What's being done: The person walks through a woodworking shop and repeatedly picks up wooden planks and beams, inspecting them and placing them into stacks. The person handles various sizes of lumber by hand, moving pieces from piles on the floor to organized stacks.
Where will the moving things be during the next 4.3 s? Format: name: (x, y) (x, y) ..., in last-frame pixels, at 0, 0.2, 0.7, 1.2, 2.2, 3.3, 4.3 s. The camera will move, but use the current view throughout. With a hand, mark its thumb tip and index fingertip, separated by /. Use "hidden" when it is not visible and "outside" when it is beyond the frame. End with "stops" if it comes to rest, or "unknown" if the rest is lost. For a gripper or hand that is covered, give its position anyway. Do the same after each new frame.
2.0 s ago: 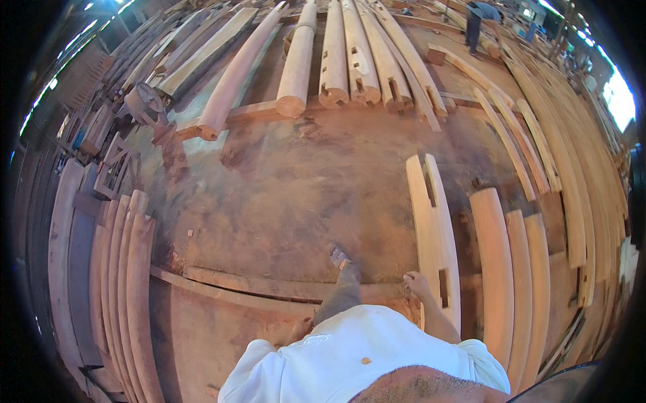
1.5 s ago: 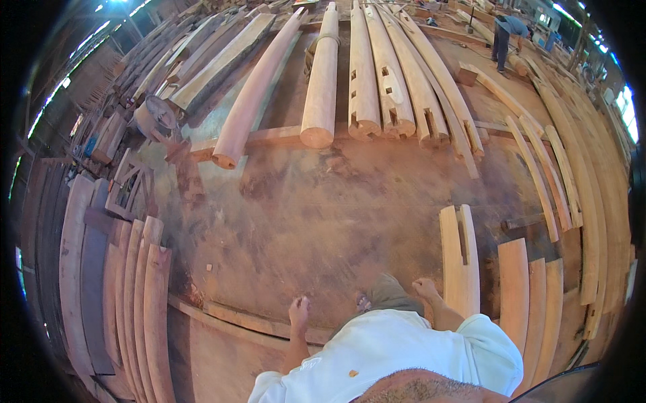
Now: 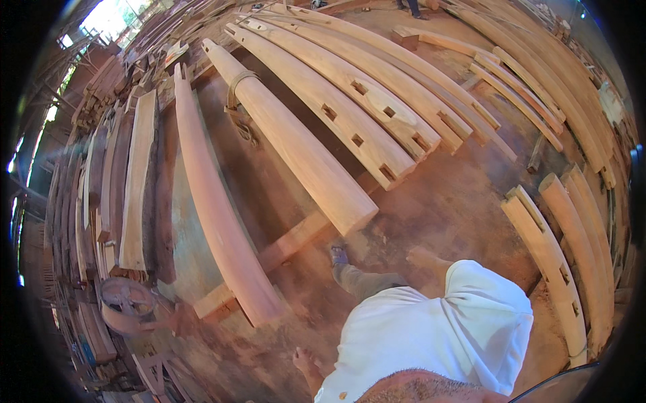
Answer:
left hand: (295, 345)/(300, 344) (273, 312)/(275, 311) (256, 258)/(259, 262) (196, 187)/(200, 190) (188, 133)/(191, 139) (181, 91)/(183, 96) (178, 65)/(179, 69)
right hand: (401, 262)/(402, 259) (366, 240)/(368, 238) (308, 175)/(312, 174) (274, 155)/(279, 157) (234, 90)/(236, 92) (209, 56)/(211, 58) (208, 42)/(208, 43)

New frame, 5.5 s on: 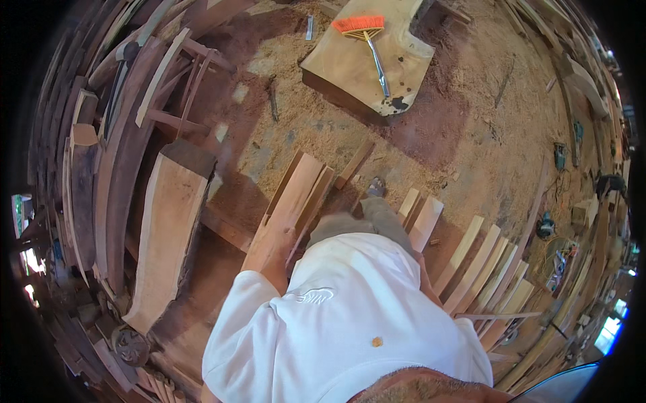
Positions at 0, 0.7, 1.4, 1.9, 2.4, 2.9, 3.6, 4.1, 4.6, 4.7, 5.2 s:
left hand: (296, 226)/(298, 230) (310, 179)/(314, 181) (229, 137)/(235, 144) (219, 83)/(222, 89) (213, 50)/(214, 54) (212, 32)/(212, 36) (230, 26)/(231, 29) (249, 14)/(250, 17) (260, 17)/(260, 19) (263, 19)/(262, 21) (278, 48)/(279, 50)
right hand: (410, 245)/(408, 246) (423, 144)/(426, 146) (302, 69)/(306, 74) (293, 28)/(297, 33) (284, 52)/(287, 58) (227, 69)/(231, 74) (222, 99)/(225, 102) (229, 89)/(232, 94) (223, 100)/(227, 103) (224, 105)/(227, 108) (229, 143)/(231, 144)

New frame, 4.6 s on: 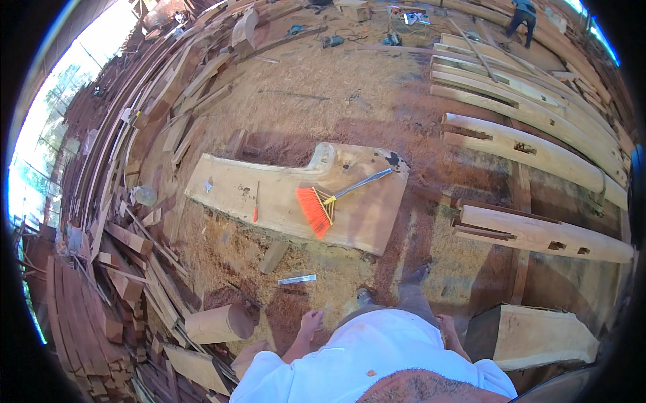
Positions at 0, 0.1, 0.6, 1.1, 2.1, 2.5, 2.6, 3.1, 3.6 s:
left hand: (322, 311)/(322, 313) (326, 306)/(326, 308) (380, 268)/(378, 270) (366, 271)/(363, 271) (391, 164)/(386, 170) (403, 133)/(401, 138) (402, 127)/(400, 132) (376, 125)/(379, 131) (351, 98)/(352, 104)
right hand: (432, 319)/(432, 316) (437, 316)/(437, 313) (481, 282)/(478, 283) (471, 305)/(467, 306) (472, 199)/(471, 200) (485, 152)/(485, 155) (482, 125)/(481, 129) (422, 84)/(423, 87) (393, 67)/(395, 71)

